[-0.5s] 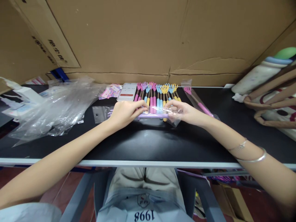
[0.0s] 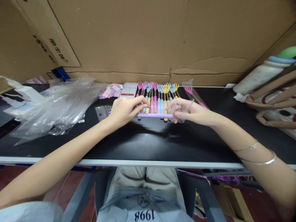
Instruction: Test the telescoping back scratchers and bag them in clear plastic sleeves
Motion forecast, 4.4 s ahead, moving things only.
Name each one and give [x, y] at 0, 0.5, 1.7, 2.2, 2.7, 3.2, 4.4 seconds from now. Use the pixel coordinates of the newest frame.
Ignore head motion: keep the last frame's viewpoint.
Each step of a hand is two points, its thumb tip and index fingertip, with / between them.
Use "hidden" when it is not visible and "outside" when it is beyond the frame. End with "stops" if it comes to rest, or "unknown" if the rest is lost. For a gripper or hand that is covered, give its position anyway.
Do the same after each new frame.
left hand: [146, 104]/[145, 106] [146, 105]/[144, 108] [152, 113]/[147, 110] [150, 109]/[145, 105] [151, 109]/[145, 107] [153, 111]/[147, 106] [153, 112]/[148, 106]
right hand: [173, 115]/[168, 110] [169, 119]/[165, 112] [170, 108]/[167, 107] [181, 94]/[168, 98] [177, 98]/[179, 100] [174, 99]/[173, 97] [169, 106]/[163, 105]

